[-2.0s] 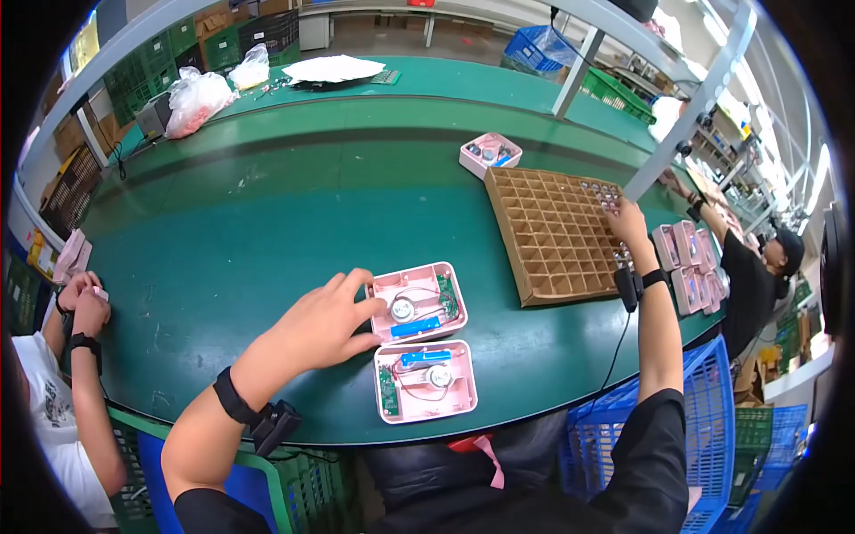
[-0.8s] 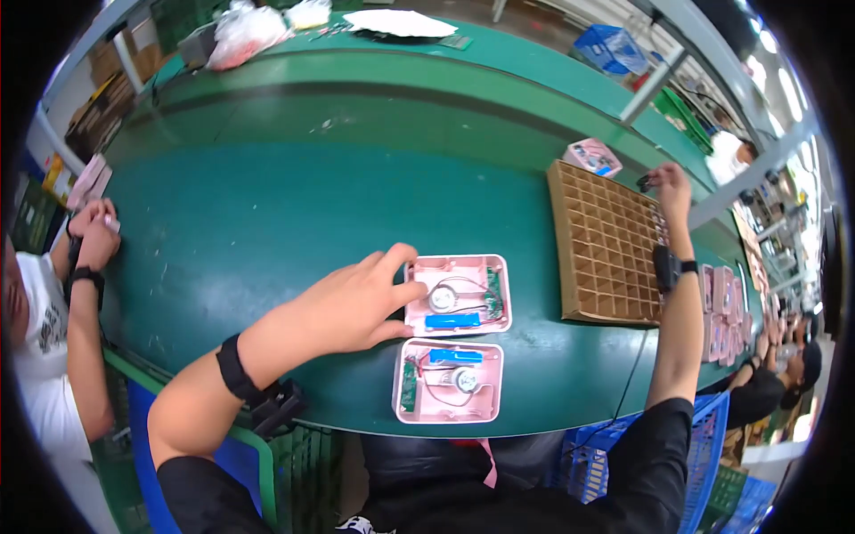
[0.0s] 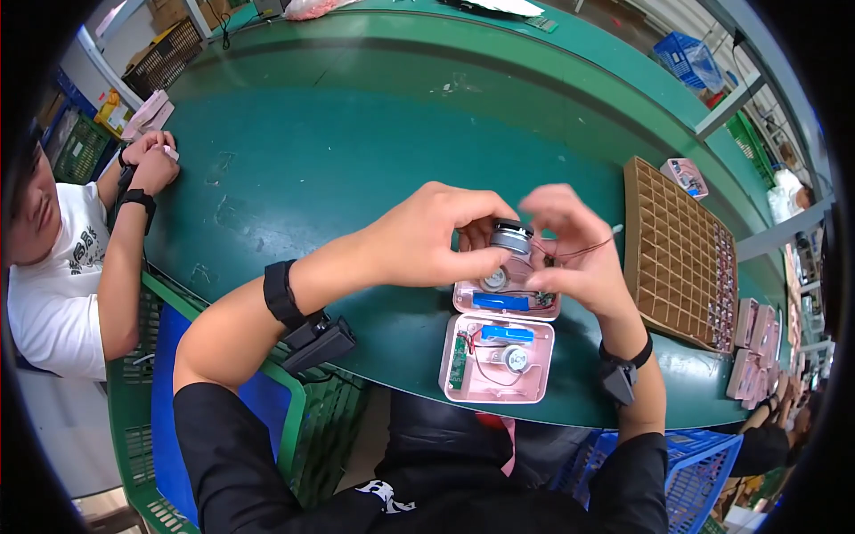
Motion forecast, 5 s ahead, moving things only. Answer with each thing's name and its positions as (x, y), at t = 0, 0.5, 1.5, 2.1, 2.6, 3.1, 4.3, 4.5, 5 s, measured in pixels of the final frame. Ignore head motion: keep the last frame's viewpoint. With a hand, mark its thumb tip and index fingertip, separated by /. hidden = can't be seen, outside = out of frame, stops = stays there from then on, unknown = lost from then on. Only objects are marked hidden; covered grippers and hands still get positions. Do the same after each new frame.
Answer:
small round speaker with wires: (512, 239) (510, 233) (484, 250) (488, 251) hidden hidden hidden hidden hidden
left hand: (495, 272)/(504, 233) (491, 248)/(498, 228) (474, 259)/(475, 246) (472, 260)/(476, 249) (493, 286)/(495, 277) (500, 323)/(513, 295) (513, 283)/(508, 269) (517, 266)/(508, 260) (515, 282)/(514, 271)
right hand: (537, 248)/(532, 216) (512, 251)/(515, 222) (516, 315)/(529, 226) (524, 304)/(538, 230) (534, 286)/(534, 274) (541, 271)/(539, 259) (536, 260)/(539, 254) (530, 260)/(530, 255) (538, 258)/(541, 250)

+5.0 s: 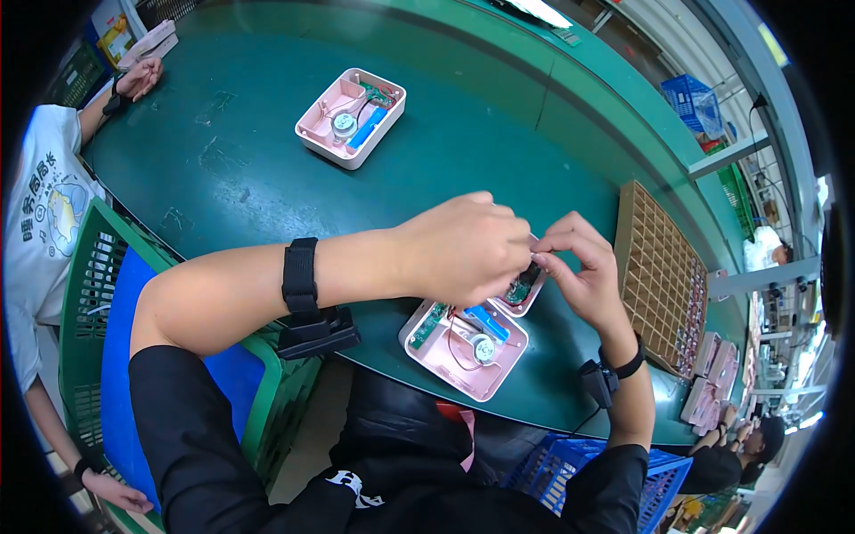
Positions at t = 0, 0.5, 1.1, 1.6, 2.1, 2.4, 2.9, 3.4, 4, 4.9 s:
pink plastic casing with blue battery: (510, 275) (501, 258) (495, 254) (488, 255) (499, 257) (497, 258) (495, 257) (484, 258) (566, 79) (566, 79)
pink plastic casing with blue battery: (350, 119) (350, 119) (350, 119) (350, 119) (350, 119) (350, 119) (350, 119) (350, 119) (348, 119) (516, 213)
left hand: (512, 277)/(513, 265) (480, 310)/(468, 285) (485, 306)/(468, 285) (482, 307)/(470, 296) (473, 302)/(477, 290) (472, 302)/(477, 291) (474, 298)/(478, 289) (482, 194)/(472, 179) (345, 123)/(318, 109) (461, 207)/(485, 184)
right hand: (536, 257)/(540, 250) (531, 294)/(529, 280) (532, 295)/(539, 284) (518, 297)/(524, 289) (535, 282)/(531, 277) (532, 286)/(526, 279) (524, 280)/(515, 273) (509, 318)/(501, 269) (585, 135)/(599, 128) (693, 296)/(695, 297)

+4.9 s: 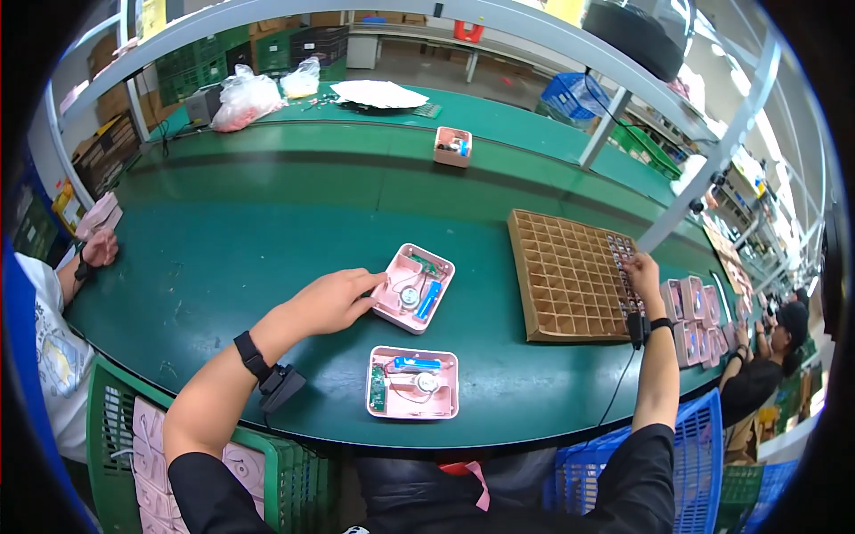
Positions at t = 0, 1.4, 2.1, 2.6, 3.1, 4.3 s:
pink plastic casing with blue battery: (453, 147) (464, 160) (400, 357) (408, 354) stops
small round speaker with wires: hidden hidden (446, 344) (435, 338) (420, 340) (392, 335)
left hand: (373, 300)/(385, 275) (378, 287)/(376, 271) (405, 326)/(422, 330) (401, 321)/(402, 315) (387, 343)/(384, 335) (385, 331)/(383, 320)
right hand: (630, 263)/(631, 263) (477, 170)/(482, 164) (433, 344)/(420, 332) (437, 338)/(421, 322) (433, 392)/(419, 306) (426, 384)/(422, 298)

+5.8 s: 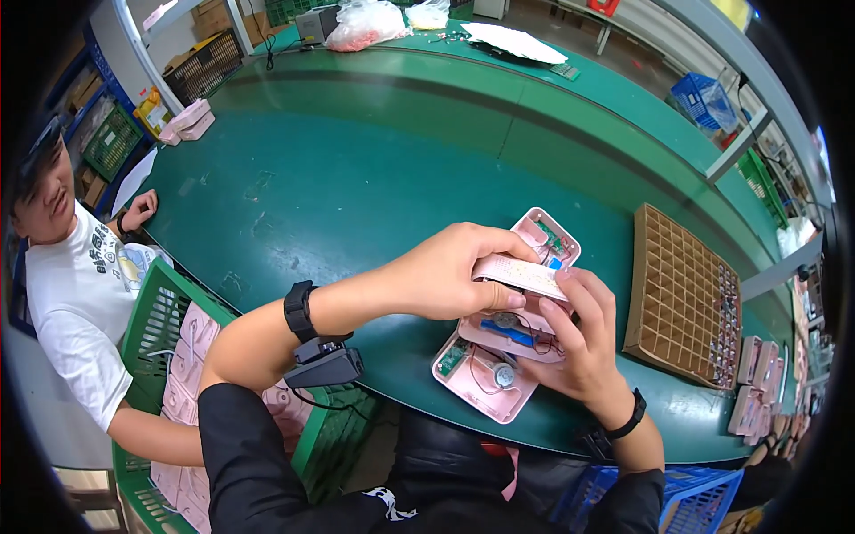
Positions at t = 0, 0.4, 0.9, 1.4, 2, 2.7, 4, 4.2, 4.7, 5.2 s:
pink plastic casing with blue battery: (518, 307) (519, 304) (573, 155) (703, 231) stops
pink plastic casing with blue battery: (542, 244) (542, 244) (529, 259) (523, 259) (501, 247) (537, 302) (531, 302) stops
small round speaker with wires: hidden hidden hidden hidden (721, 296) (647, 237) (518, 276) (519, 275) (522, 279) hidden
left hand: (517, 306)/(535, 270) (524, 291)/(540, 249) (489, 297)/(493, 266) (484, 292)/(481, 268) (463, 243)/(464, 234) (513, 286)/(518, 270) (511, 285)/(508, 270) (513, 285)/(510, 271) (511, 285)/(512, 276) (518, 295)/(521, 277)
right hand: (527, 345)/(541, 301) (535, 334)/(564, 269) (585, 165)/(617, 154) (696, 249)/(703, 244) (718, 304)/(726, 286) (668, 248)/(648, 212) (528, 347)/(567, 261) (528, 345)/(567, 260) (528, 348)/(568, 262) (581, 337)/(574, 315)

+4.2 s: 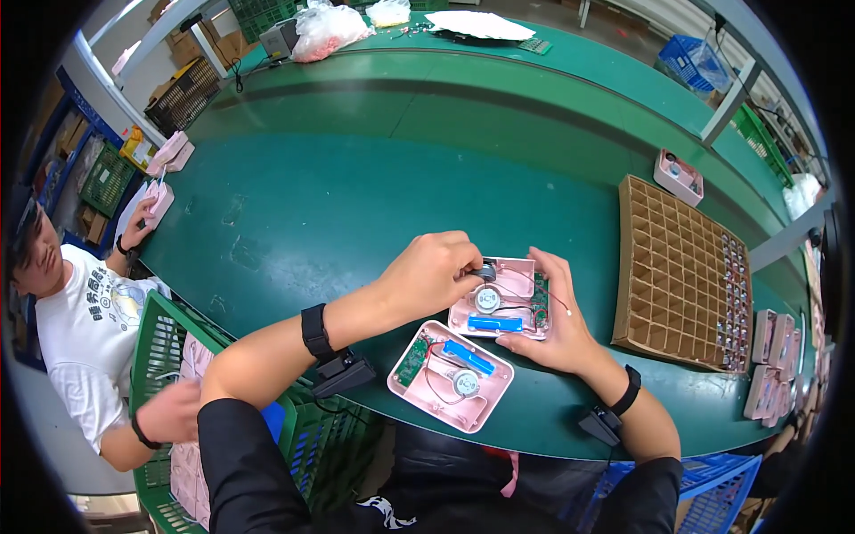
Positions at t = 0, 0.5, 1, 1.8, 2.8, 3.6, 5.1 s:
pink plastic casing with blue battery: (452, 376) (452, 376) (452, 376) (452, 376) (452, 376) (452, 376) (521, 331)
pink plastic casing with blue battery: (500, 298) (500, 299) (484, 299) (485, 302) (474, 297) (456, 309) (529, 142)
left hand: (477, 282)/(473, 267) (477, 281)/(477, 272) (482, 292)/(483, 273) (481, 336)/(480, 296) (486, 336)/(467, 294) (471, 320)/(454, 281) (482, 342)/(455, 329)
right hand: (500, 345)/(534, 250) (499, 348)/(534, 252) (555, 333)/(542, 310) (536, 311)/(533, 294) (537, 323)/(536, 311) (532, 341)/(516, 313) (575, 390)/(577, 388)

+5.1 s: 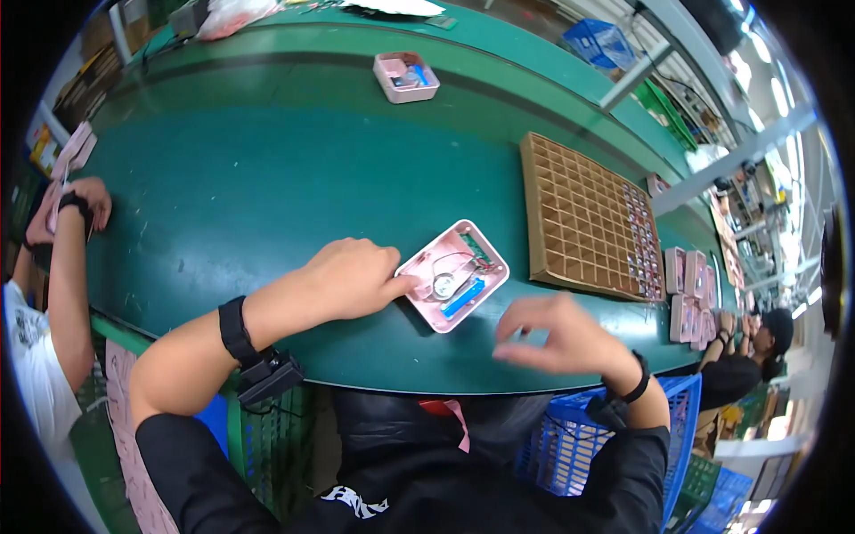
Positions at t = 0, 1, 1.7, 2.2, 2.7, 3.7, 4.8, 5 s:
pink plastic casing with blue battery: (452, 276) (459, 277) (423, 300) stops
small round speaker with wires: hidden (650, 226) (455, 292) (431, 241) (423, 235) (406, 273) (404, 273) (410, 267)
left hand: (414, 292)/(382, 286) (411, 268)/(400, 257) (425, 291)/(443, 254) (435, 277)/(428, 232) (411, 248)/(410, 231) (399, 281)/(393, 269) (391, 283)/(389, 273) (386, 288)/(389, 278)
right hand: (515, 325)/(516, 324) (668, 216)/(665, 215) (546, 226)/(541, 217) (447, 242)/(453, 207) (430, 257)/(429, 220) (442, 364)/(449, 248) (439, 356)/(444, 251) (439, 357)/(445, 250)

